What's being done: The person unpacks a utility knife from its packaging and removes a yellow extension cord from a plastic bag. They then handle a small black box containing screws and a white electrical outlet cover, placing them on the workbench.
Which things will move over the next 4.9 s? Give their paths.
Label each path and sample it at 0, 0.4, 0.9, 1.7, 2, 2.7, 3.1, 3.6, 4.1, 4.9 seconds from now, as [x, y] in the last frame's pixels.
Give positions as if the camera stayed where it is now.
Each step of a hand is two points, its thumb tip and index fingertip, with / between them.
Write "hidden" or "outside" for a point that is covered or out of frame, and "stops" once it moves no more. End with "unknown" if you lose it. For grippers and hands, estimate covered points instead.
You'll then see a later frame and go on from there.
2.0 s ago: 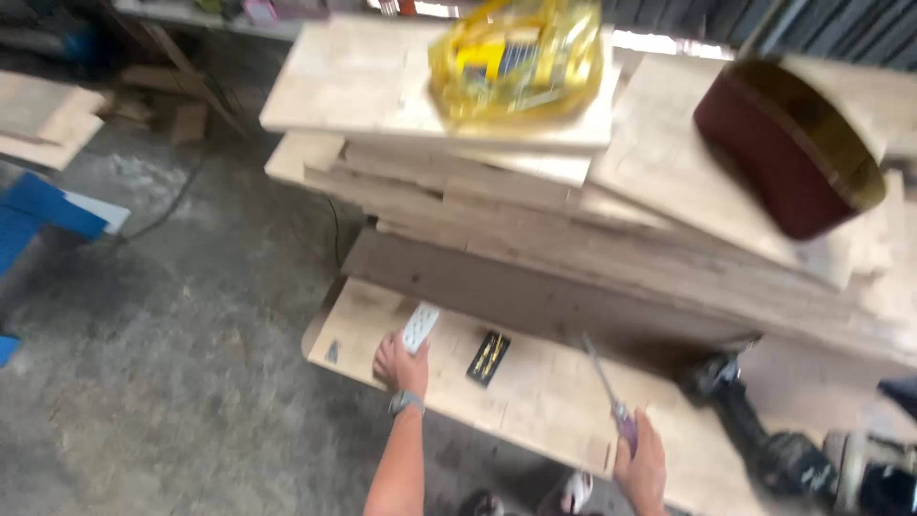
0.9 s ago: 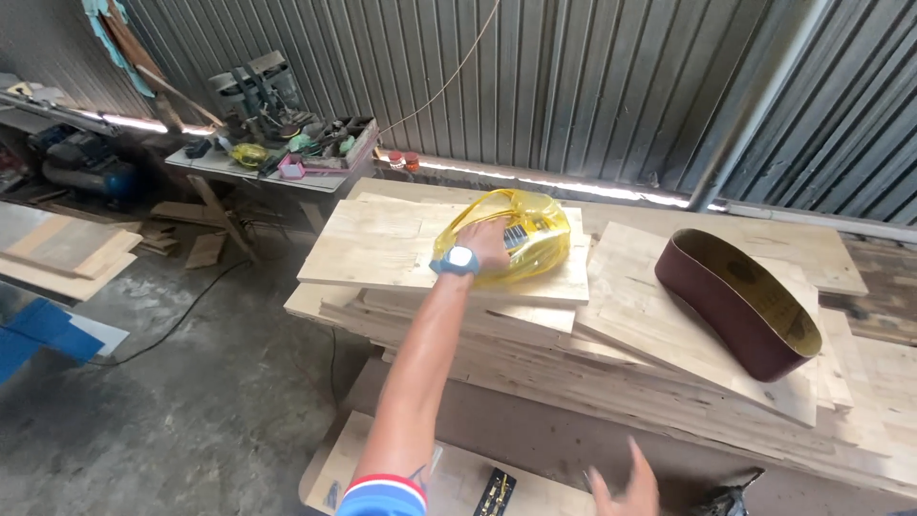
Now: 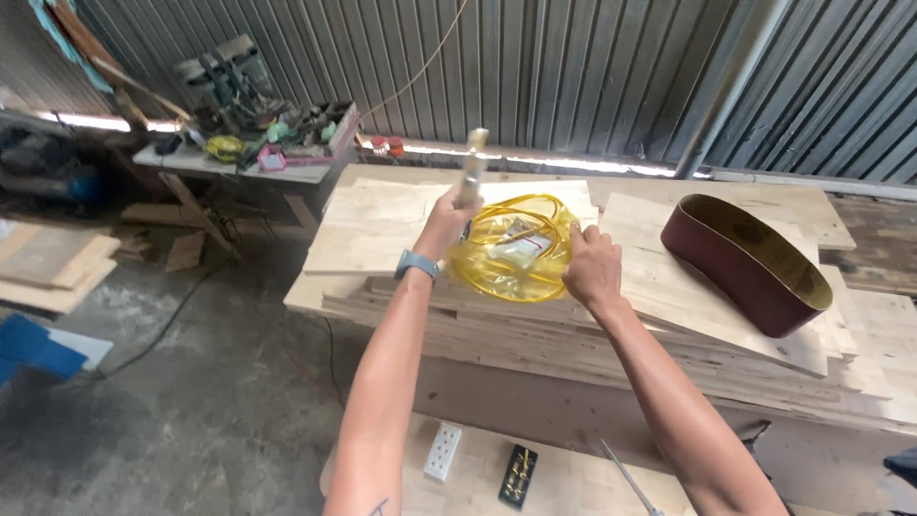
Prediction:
silver and black utility knife: [470, 179] [413, 209] [413, 327] [503, 370] [539, 390] [612, 381] [650, 379] [668, 346] [649, 345] [681, 360]
yellow blister card packaging: [473, 172] [405, 206] [409, 319] [490, 373] [525, 389] [595, 384] [630, 381] [659, 346] [641, 343] [687, 347]
left hand: [484, 205]/[488, 191] [414, 201]/[423, 186] [428, 327]/[409, 308] [458, 330]/[460, 342] [500, 344]/[496, 361] [586, 369]/[583, 376] [621, 371]/[625, 374] [632, 393]/[634, 366] [592, 382]/[597, 373] [594, 359]/[596, 358]
right hand: [584, 259]/[572, 228] [575, 252]/[573, 223] [548, 232]/[564, 211] [507, 404]/[493, 359] [536, 418]/[518, 370] [609, 413]/[586, 364] [642, 409]/[617, 362] [657, 348]/[641, 331] [658, 345]/[644, 325] [652, 374]/[656, 327]

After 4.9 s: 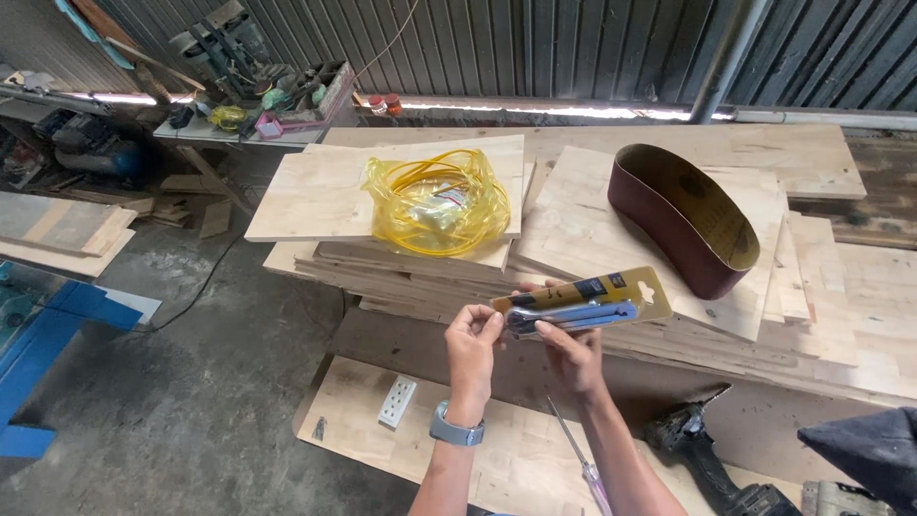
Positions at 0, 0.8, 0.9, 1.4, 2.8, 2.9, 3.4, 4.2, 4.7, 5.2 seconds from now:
silver and black utility knife: [573, 315] [575, 314] [576, 312] [590, 312] [422, 314] [422, 314] [438, 321] [496, 338] [482, 351] [486, 357]
yellow blister card packaging: [583, 302] [581, 297] [576, 295] [600, 297] [550, 391] [551, 395] [538, 386] stops
left hand: [497, 314]/[498, 314] [527, 327]/[513, 320] [529, 326]/[513, 325] [549, 332]/[541, 318] [436, 338]/[429, 311] [445, 345]/[430, 310] [455, 345]/[445, 315] [491, 337]/[475, 309] [465, 347]/[478, 313] [468, 351]/[480, 317]
right hand: [532, 330]/[545, 283] [545, 322]/[565, 275] [547, 326]/[566, 277] [613, 305]/[592, 269] [576, 366]/[570, 375] [590, 369]/[584, 374] [578, 378]/[581, 362] [526, 364]/[506, 371] [505, 385]/[479, 362] [509, 378]/[486, 367]

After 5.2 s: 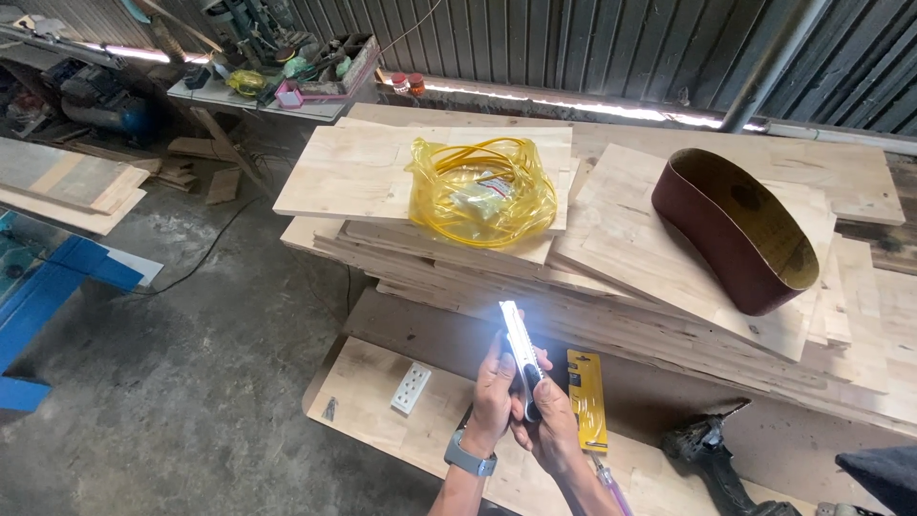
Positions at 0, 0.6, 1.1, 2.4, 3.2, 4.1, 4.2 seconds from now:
silver and black utility knife: [521, 357] [520, 358] [535, 375] [551, 359] [542, 364] [562, 355] [563, 355]
left hand: [509, 350]/[519, 316] [499, 335]/[516, 320] [512, 318]/[515, 330] [526, 308]/[529, 306] [523, 312]/[527, 310] [544, 299]/[545, 306] [546, 299]/[547, 304]
right hand: [544, 380]/[516, 366] [538, 371]/[518, 368] [545, 364]/[520, 386] [552, 361]/[529, 355] [551, 364]/[536, 362] [575, 352]/[553, 347] [576, 350]/[546, 346]

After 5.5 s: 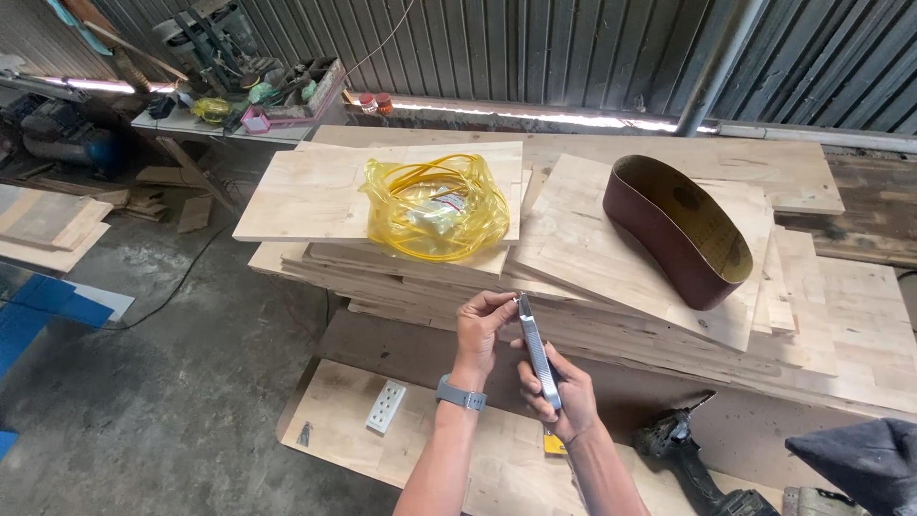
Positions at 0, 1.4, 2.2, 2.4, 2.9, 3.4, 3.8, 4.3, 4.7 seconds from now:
silver and black utility knife: [537, 350] [583, 236] [532, 303] [521, 309] [513, 323] [502, 313] [502, 321] [502, 341] [515, 323]
left hand: [515, 304]/[513, 297] [409, 216]/[406, 207] [555, 310]/[551, 279] [547, 319]/[542, 286] [537, 325]/[535, 296] [504, 286]/[494, 289] [511, 298]/[501, 304] [501, 316]/[500, 287] [517, 334]/[515, 296]
right hand: [545, 347]/[513, 346] [587, 253]/[599, 234] [541, 308]/[536, 291] [530, 309]/[523, 307] [526, 322]/[522, 325] [520, 344]/[517, 307] [519, 352]/[526, 344] [525, 316]/[523, 301] [528, 311]/[524, 316]

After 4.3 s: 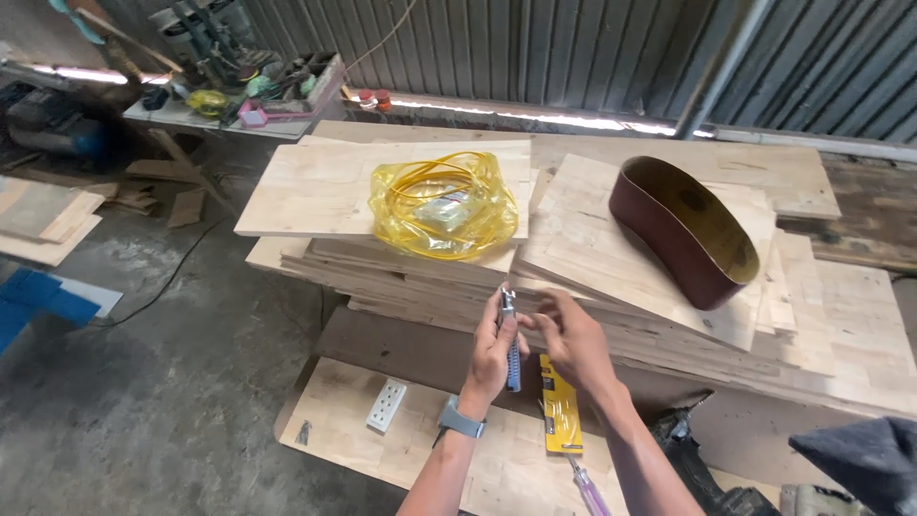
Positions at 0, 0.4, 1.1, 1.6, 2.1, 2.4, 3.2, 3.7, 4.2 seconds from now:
silver and black utility knife: [512, 341] [524, 323] [524, 323] [511, 336] [509, 325] [509, 334] [502, 332] [497, 328] [486, 337]
left hand: [510, 316]/[508, 287] [527, 334]/[524, 296] [525, 330]/[525, 292] [515, 323]/[517, 288] [510, 323]/[512, 285] [508, 327]/[512, 291] [504, 327]/[507, 287] [495, 329]/[498, 286] [471, 311]/[487, 287]
right hand: [535, 316]/[532, 301] [536, 311]/[532, 316] [537, 303]/[532, 316] [519, 304]/[518, 304] [519, 309]/[517, 305] [515, 307]/[514, 307] [508, 307]/[510, 300] [505, 315]/[502, 307] [482, 359]/[480, 338]

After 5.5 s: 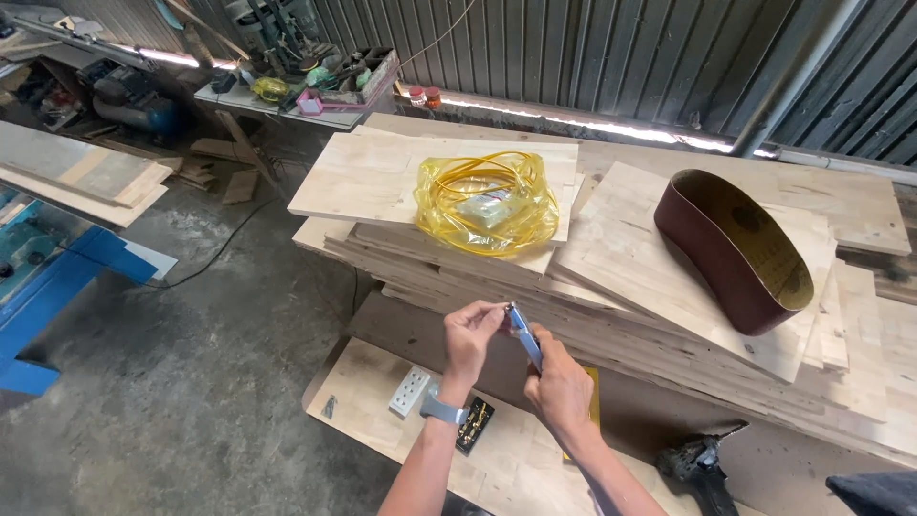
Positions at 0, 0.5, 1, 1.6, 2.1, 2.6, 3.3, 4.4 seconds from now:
silver and black utility knife: [527, 338] [501, 340] [497, 369] [499, 345] [491, 349] [493, 349] [495, 355] [507, 345]
left hand: [504, 310]/[511, 310] [482, 313]/[482, 317] [477, 314]/[480, 312] [496, 327]/[506, 318] [492, 331]/[497, 321] [499, 334]/[493, 339] [481, 334]/[507, 324] [516, 357]/[513, 339]
right hand: [541, 373]/[533, 330] [510, 358]/[500, 333] [499, 364]/[485, 353] [488, 376]/[512, 327] [489, 382]/[503, 354] [492, 373]/[491, 355] [501, 356]/[488, 358] [522, 321]/[520, 315]

